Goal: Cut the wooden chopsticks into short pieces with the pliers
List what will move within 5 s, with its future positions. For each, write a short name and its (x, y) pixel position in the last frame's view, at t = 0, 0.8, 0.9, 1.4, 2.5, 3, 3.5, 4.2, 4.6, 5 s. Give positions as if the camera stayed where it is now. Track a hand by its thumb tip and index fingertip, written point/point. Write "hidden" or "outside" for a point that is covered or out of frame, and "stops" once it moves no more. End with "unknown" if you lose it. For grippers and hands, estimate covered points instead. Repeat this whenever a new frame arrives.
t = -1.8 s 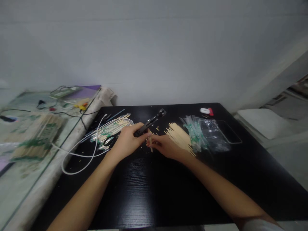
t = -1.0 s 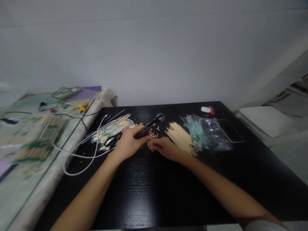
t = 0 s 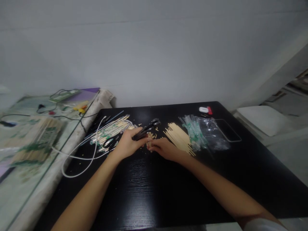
black pliers: (146, 130) (146, 129) (146, 130) (147, 129) (137, 139) (137, 139) (137, 140) (137, 140) (130, 126) (136, 125)
single wooden chopstick: (150, 145) (151, 145) (151, 145) (150, 145) (149, 146) (149, 146) (149, 146) (149, 146) (164, 138) (157, 134)
left hand: (151, 139)/(147, 140) (151, 139)/(149, 140) (151, 139)/(148, 140) (150, 138)/(148, 139) (131, 146)/(133, 133) (131, 148)/(132, 135) (127, 149)/(132, 136) (121, 148)/(129, 141) (124, 131)/(126, 125) (139, 128)/(135, 129)
right hand: (150, 148)/(149, 151) (149, 146)/(148, 148) (149, 146)/(149, 148) (148, 143)/(149, 147) (147, 142)/(146, 144) (146, 143)/(145, 144) (146, 143)/(145, 145) (146, 144)/(145, 145) (159, 136)/(158, 136) (165, 147)/(164, 145)

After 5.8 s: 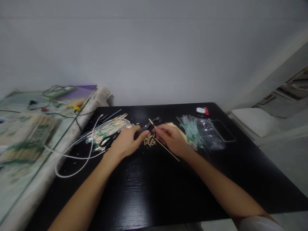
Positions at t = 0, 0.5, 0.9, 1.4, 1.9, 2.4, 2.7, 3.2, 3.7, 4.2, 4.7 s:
black pliers: (143, 130) (146, 129) (145, 130) (144, 129) (147, 132) (145, 132) (129, 128) (133, 124) (136, 125) stops
single wooden chopstick: (164, 142) (164, 144) (164, 142) (163, 143) (165, 156) (165, 154) (162, 155) (164, 156) (167, 154) (165, 151) (172, 146)
left hand: (148, 131)/(141, 137) (149, 132)/(141, 137) (148, 135)/(142, 138) (147, 133)/(141, 139) (147, 132)/(139, 147) (146, 132)/(133, 146) (132, 127)/(121, 140) (136, 122)/(127, 138) (140, 124)/(132, 137) stops
right hand: (155, 129)/(154, 135) (156, 129)/(157, 138) (157, 133)/(157, 141) (155, 131)/(153, 138) (155, 140)/(155, 125) (155, 138)/(153, 124) (153, 145)/(151, 134) (157, 146)/(153, 137) (158, 146)/(156, 138) (161, 145)/(158, 139) (169, 144)/(168, 141)

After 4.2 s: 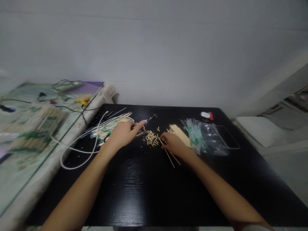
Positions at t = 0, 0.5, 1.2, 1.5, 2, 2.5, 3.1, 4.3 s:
black pliers: (142, 123) (143, 124) (144, 126) (144, 127) (145, 130) (149, 154) (155, 169) (152, 169)
single wooden chopstick: (167, 152) (174, 148) (173, 151) (174, 148) (174, 148) (173, 148) (173, 148) hidden
left hand: (145, 122)/(135, 134) (146, 123)/(136, 136) (147, 125)/(137, 137) (147, 125)/(139, 135) (149, 130)/(139, 140) (154, 157)/(142, 157) (156, 174)/(157, 160) (154, 174)/(156, 158)
right hand: (163, 146)/(161, 140) (171, 146)/(171, 143) (170, 145)/(168, 143) (170, 143)/(170, 141) (170, 143)/(171, 142) (172, 138)/(177, 130) (173, 141)/(182, 130) (179, 141)/(177, 136)

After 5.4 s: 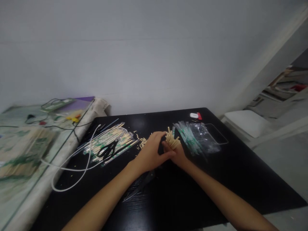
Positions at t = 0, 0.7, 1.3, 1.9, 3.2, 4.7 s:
bundle of unwrapped wooden chopsticks: (171, 142) (174, 145) (167, 145) (140, 132) (117, 128) (113, 129)
left hand: (173, 152)/(169, 134) (183, 150)/(176, 129) (177, 139)/(182, 140) (136, 110)/(136, 126) (109, 101)/(111, 121) (108, 99)/(111, 120)
right hand: (162, 142)/(164, 148) (163, 143)/(166, 146) (160, 148)/(156, 146) (161, 147)/(161, 147) (180, 139)/(176, 140) (158, 136)/(152, 130)

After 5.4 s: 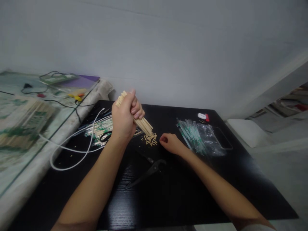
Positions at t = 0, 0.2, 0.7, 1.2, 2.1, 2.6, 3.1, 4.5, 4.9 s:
bundle of unwrapped wooden chopsticks: (136, 116) (136, 116) (136, 116) (135, 116) (145, 123) (172, 138) (172, 144) (167, 139) (170, 131)
left hand: (136, 81)/(132, 106) (137, 82)/(134, 107) (138, 81)/(133, 107) (136, 80)/(131, 108) (156, 95)/(146, 113) (191, 136)/(177, 140) (184, 134)/(177, 146) (181, 131)/(170, 143) (157, 110)/(157, 110)
right hand: (161, 142)/(159, 143) (153, 149)/(152, 151) (149, 145)/(148, 145) (142, 141)/(141, 144) (156, 134)/(154, 126) (160, 143)/(158, 135) (157, 145)/(160, 145) (157, 146)/(160, 149) (166, 135)/(167, 136)

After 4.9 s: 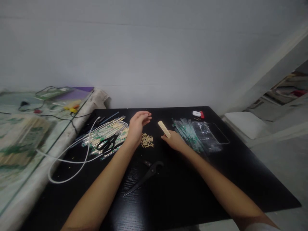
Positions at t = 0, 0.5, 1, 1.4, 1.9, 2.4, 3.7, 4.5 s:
bundle of unwrapped wooden chopsticks: (167, 132) (170, 136) (169, 139) (168, 140) (169, 140) (168, 139) (168, 136) (166, 136)
left hand: (149, 114)/(149, 114) (149, 116)/(149, 115) (152, 117)/(152, 118) (167, 147)/(166, 143) (166, 148)/(165, 144) (167, 153)/(168, 146) (173, 149)/(169, 144) (166, 150)/(165, 142)
right hand: (162, 136)/(163, 138) (169, 138)/(172, 136) (165, 138)/(173, 134) (168, 136)/(173, 135) (171, 139)/(168, 136) (170, 140)/(168, 136) (171, 138)/(167, 135) (171, 137)/(169, 134)

